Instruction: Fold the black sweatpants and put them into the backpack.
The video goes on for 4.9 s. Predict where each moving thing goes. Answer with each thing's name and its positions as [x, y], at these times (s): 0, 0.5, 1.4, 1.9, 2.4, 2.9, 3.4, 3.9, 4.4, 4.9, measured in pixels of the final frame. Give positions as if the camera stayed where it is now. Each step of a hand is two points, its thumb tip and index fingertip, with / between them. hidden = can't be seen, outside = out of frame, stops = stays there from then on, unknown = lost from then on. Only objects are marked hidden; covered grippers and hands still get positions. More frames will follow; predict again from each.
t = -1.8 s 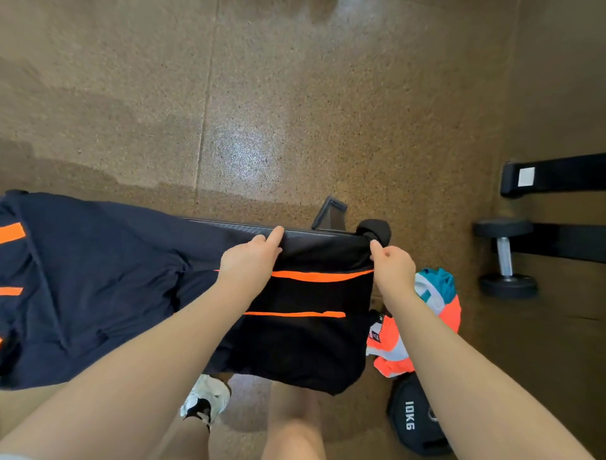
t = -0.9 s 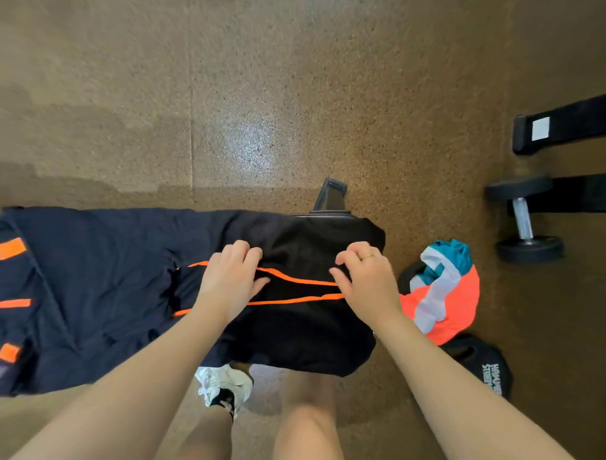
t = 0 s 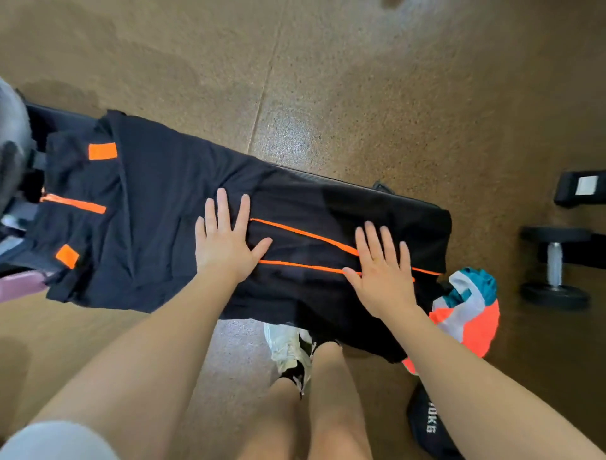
black garment with orange trim: [213, 232] [230, 236] [312, 263] [304, 296] [193, 299] [151, 241] [126, 238] [183, 244] [157, 226] [172, 227]
left hand: [267, 236]/[242, 193] [347, 322]/[333, 293] [414, 341]/[401, 339] [437, 377]/[438, 390] [258, 359]/[253, 370] [44, 266]/[79, 278] [33, 285]/[23, 275] [150, 261]/[116, 235] [154, 267]/[107, 254] [234, 291]/[233, 307]
right hand: [345, 271]/[361, 240] [458, 266]/[444, 255] [442, 252]/[433, 244] [512, 265]/[512, 263] [297, 221]/[310, 222] [111, 136]/[122, 149] [102, 111]/[98, 116] [148, 241]/[120, 218] [169, 178]/[173, 147] [281, 176]/[293, 173]

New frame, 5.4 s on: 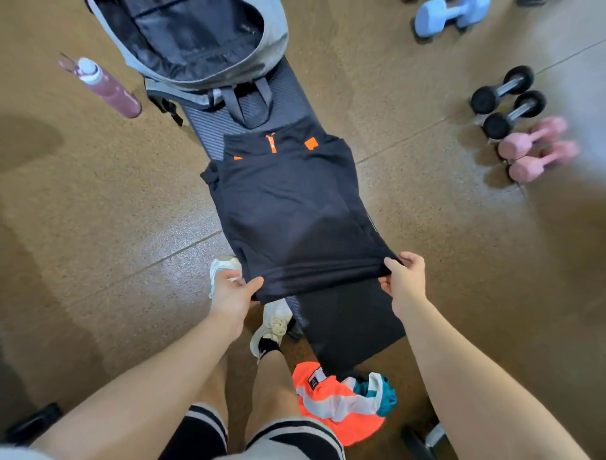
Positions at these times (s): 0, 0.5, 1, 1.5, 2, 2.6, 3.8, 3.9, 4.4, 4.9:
black garment with orange trim: [298, 218] [283, 183] [283, 168] [271, 173] [268, 144] [281, 190] [309, 179] [310, 173] [307, 185] [314, 140]
left hand: [260, 276]/[243, 272] [246, 201]/[237, 191] [258, 181]/[253, 158] [251, 167]/[244, 142] [241, 139]/[239, 134] [267, 235]/[258, 233] [269, 153]/[266, 143] [284, 156]/[282, 131] [298, 163]/[292, 154] [294, 148]/[300, 131]
right hand: [385, 260]/[397, 255] [351, 153]/[351, 154] [267, 185]/[271, 161] [303, 159]/[294, 130] [326, 141]/[325, 133] [323, 229]/[332, 230] [272, 196]/[296, 171] [278, 199]/[296, 173] [303, 191]/[330, 165] [324, 164]/[329, 142]

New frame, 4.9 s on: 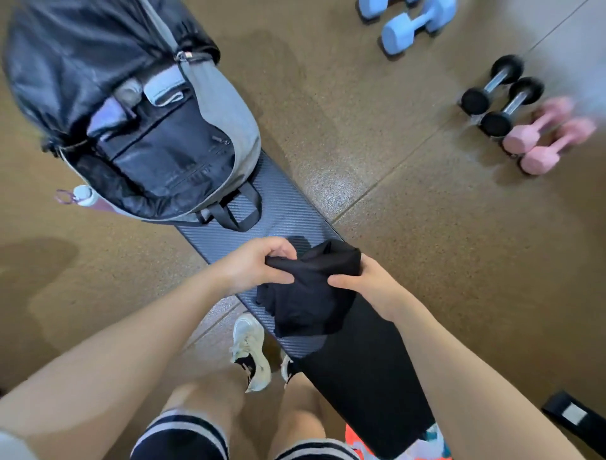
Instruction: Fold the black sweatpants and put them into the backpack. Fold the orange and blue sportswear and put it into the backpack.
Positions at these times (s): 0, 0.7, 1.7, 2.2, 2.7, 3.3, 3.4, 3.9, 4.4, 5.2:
black garment with orange trim: [311, 289] [130, 142] [187, 141] [177, 124] [178, 135] stops
orange and blue sports shirt: [398, 450] [398, 450] [398, 450] [398, 450] [398, 450] [398, 450] [398, 450] [398, 450] [398, 450] outside
left hand: [292, 281]/[294, 266] [96, 99]/[99, 74] [190, 153]/[204, 125] [167, 149]/[184, 113] [183, 275]/[245, 236] outside outside outside outside outside
right hand: [326, 284]/[325, 254] [130, 94]/[136, 99] [238, 92]/[248, 96] [229, 143]/[240, 140] [219, 428]/[213, 418] outside outside outside outside outside

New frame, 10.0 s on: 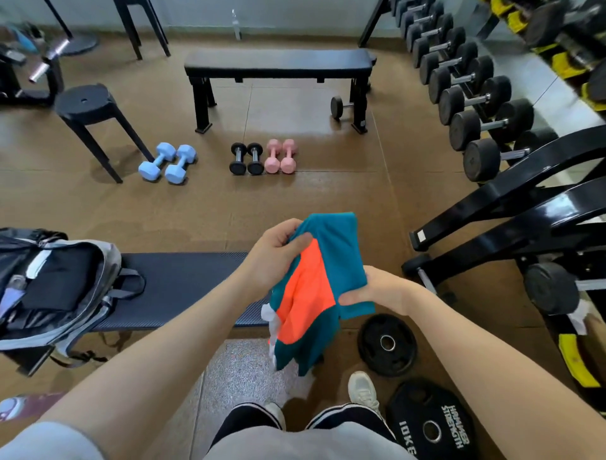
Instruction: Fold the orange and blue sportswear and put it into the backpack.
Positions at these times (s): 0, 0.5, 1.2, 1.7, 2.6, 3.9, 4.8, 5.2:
orange and blue sports shirt: [312, 285] [358, 270] [318, 236] [401, 188] [282, 268] [214, 278] [230, 293] [213, 293]
left hand: [312, 236]/[314, 244] [332, 255]/[334, 254] [283, 220]/[282, 224] [365, 150]/[369, 149] [254, 225]/[249, 240] [199, 302]/[210, 290] [239, 332]/[241, 308] [208, 334]/[216, 325]
right hand: [338, 303]/[326, 282] [398, 225]/[388, 227] [347, 180]/[343, 180] [452, 162]/[452, 164] [255, 290]/[260, 282] [241, 328]/[238, 324] [305, 332]/[305, 336] [277, 332]/[271, 341]

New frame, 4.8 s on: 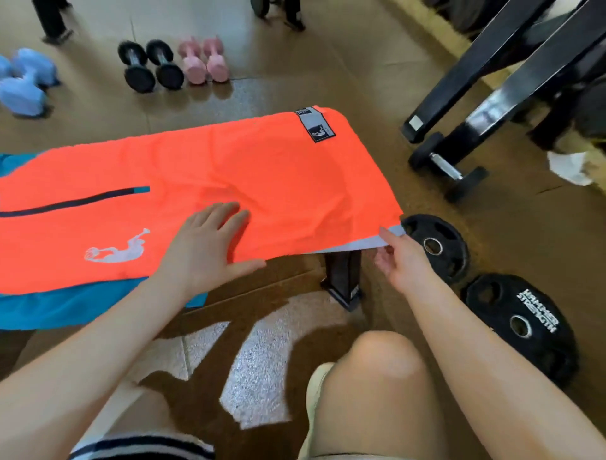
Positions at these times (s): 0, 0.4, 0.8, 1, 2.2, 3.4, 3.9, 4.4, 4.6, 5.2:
orange and blue sports shirt: [208, 204] [173, 203] [188, 209] [184, 215] [174, 201] [170, 206] [173, 204] [195, 195] [191, 194] [205, 193]
left hand: [264, 261]/[243, 224] [194, 281]/[206, 259] [99, 329]/[86, 324] [114, 314]/[124, 317] outside [179, 237]/[152, 199] [286, 266]/[287, 236] [274, 199]/[271, 195] [270, 197]/[270, 189] [325, 188]/[309, 196]
right hand: [379, 230]/[386, 234] [337, 239]/[333, 258] [204, 269]/[208, 272] [200, 293]/[205, 299] [165, 240]/[162, 232] [290, 226]/[289, 235] [352, 223]/[354, 225] [362, 238]/[351, 214] [380, 185]/[368, 184] [387, 192]/[375, 182]

